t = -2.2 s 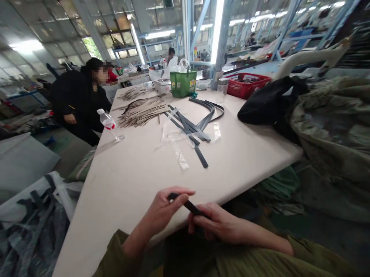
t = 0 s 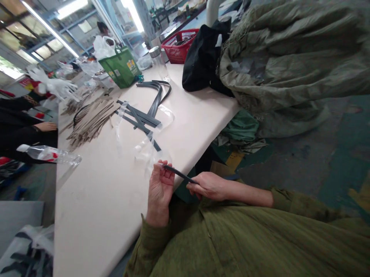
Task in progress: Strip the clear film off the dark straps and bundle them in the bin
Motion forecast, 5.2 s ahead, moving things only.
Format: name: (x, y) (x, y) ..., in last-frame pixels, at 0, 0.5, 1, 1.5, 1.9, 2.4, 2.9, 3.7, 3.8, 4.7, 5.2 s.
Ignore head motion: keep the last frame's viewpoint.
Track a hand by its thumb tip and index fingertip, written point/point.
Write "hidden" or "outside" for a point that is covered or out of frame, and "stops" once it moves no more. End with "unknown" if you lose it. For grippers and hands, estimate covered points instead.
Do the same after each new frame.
single dark strap: (186, 178) (184, 178) (194, 177) (195, 175) (193, 174) (190, 174) (193, 177) (131, 149) (139, 157) (182, 179) (176, 174)
clear plastic sleeve: (151, 160) (153, 161) (162, 167) (162, 164) (162, 162) (162, 167) (166, 169) (86, 139) (93, 143) (160, 167) (163, 164)
left hand: (157, 162)/(160, 163) (172, 169)/(173, 169) (192, 175)/(197, 173) (200, 176)/(204, 174) (205, 177)/(208, 175) (196, 176)/(200, 173) (201, 176)/(205, 174) (130, 148)/(130, 141) (138, 155)/(142, 152) (192, 180)/(197, 178) (194, 182)/(202, 180)
right hand: (186, 187)/(194, 198) (187, 187)/(194, 199) (205, 180)/(193, 168) (214, 181)/(202, 169) (220, 184)/(206, 173) (221, 185)/(207, 175) (247, 190)/(240, 188) (189, 180)/(190, 185) (195, 181)/(198, 187) (227, 192)/(217, 188) (215, 178)/(203, 177)

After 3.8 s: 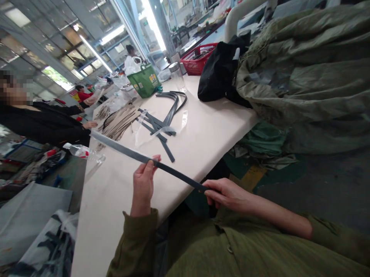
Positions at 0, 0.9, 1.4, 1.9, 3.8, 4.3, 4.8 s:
single dark strap: (153, 162) (191, 189) (185, 183) (184, 191) (149, 266) outside hidden
clear plastic sleeve: (116, 145) (169, 175) (173, 172) (174, 182) (145, 256) outside hidden
left hand: (152, 160)/(155, 158) (201, 191)/(206, 190) (203, 193)/(211, 193) (162, 173)/(171, 168) outside/(155, 264) outside (88, 225)/(89, 213)
right hand: (204, 193)/(207, 200) (239, 211)/(229, 204) (226, 193)/(212, 189) (223, 221)/(212, 219) unknown

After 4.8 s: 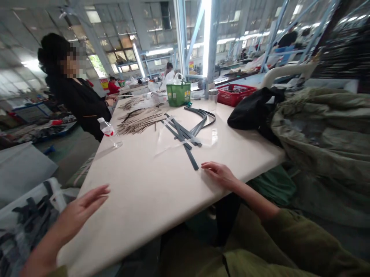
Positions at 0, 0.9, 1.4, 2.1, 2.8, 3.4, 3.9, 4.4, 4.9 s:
clear plastic sleeve: (193, 141) (195, 146) (193, 146) (183, 149) (169, 152) (166, 152) (165, 150) (166, 157) (166, 157)
bunch of dark straps: (182, 135) (182, 135) (182, 135) (182, 135) (182, 135) (182, 136) (182, 141) (183, 135) (210, 151)
left hand: (107, 200)/(106, 189) (184, 150)/(183, 152) (171, 129)/(171, 128) (199, 170)/(200, 170) (189, 179)/(190, 180) (141, 176)/(141, 175) (152, 175)/(153, 174) unknown
right hand: (206, 169)/(202, 169) (211, 165)/(211, 153) (200, 158)/(197, 162) (177, 136)/(173, 139) (167, 145)/(166, 150) (189, 141)/(192, 140) (182, 150)/(188, 147) (184, 146)/(187, 148) (215, 162)/(218, 163)

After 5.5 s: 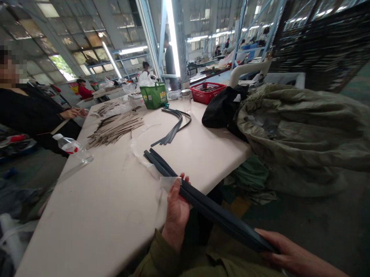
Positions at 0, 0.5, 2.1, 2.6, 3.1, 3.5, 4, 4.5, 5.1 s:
clear plastic sleeve: (156, 174) (168, 181) (167, 177) (167, 177) (160, 174) (151, 170) (153, 170) (154, 170) (156, 170)
bunch of dark straps: (202, 204) (205, 211) hidden hidden (215, 169) (204, 204) stops
left hand: (180, 181)/(179, 177) (205, 200)/(206, 200) unknown
right hand: (260, 255)/(251, 249) (224, 185)/(217, 181) (193, 147)/(191, 146) unknown

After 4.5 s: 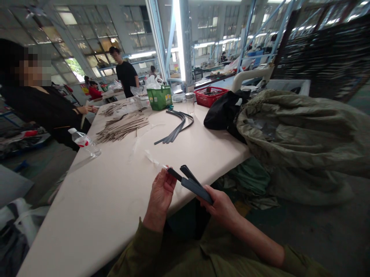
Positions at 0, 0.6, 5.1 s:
clear plastic sleeve: (156, 163) (158, 163) (171, 185)
bunch of dark straps: (202, 194) (201, 194) (203, 216)
left hand: (165, 170)/(166, 168) (168, 170)/(167, 170) (200, 213)/(201, 212)

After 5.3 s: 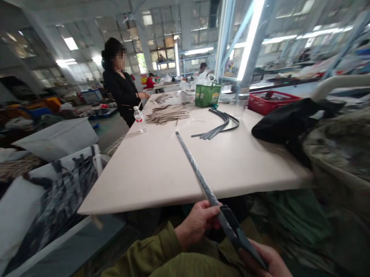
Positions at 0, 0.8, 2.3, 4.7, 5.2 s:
clear plastic sleeve: (201, 178) (200, 177) (217, 182) hidden hidden
bunch of dark straps: (231, 227) (219, 220) (224, 180) hidden hidden
left hand: (220, 205)/(221, 204) (212, 195)/(213, 192) (223, 191)/(226, 192) (193, 141)/(192, 139) (170, 144)/(168, 145)
right hand: (244, 256)/(245, 261) (232, 227)/(225, 224) (216, 184)/(217, 190) unknown

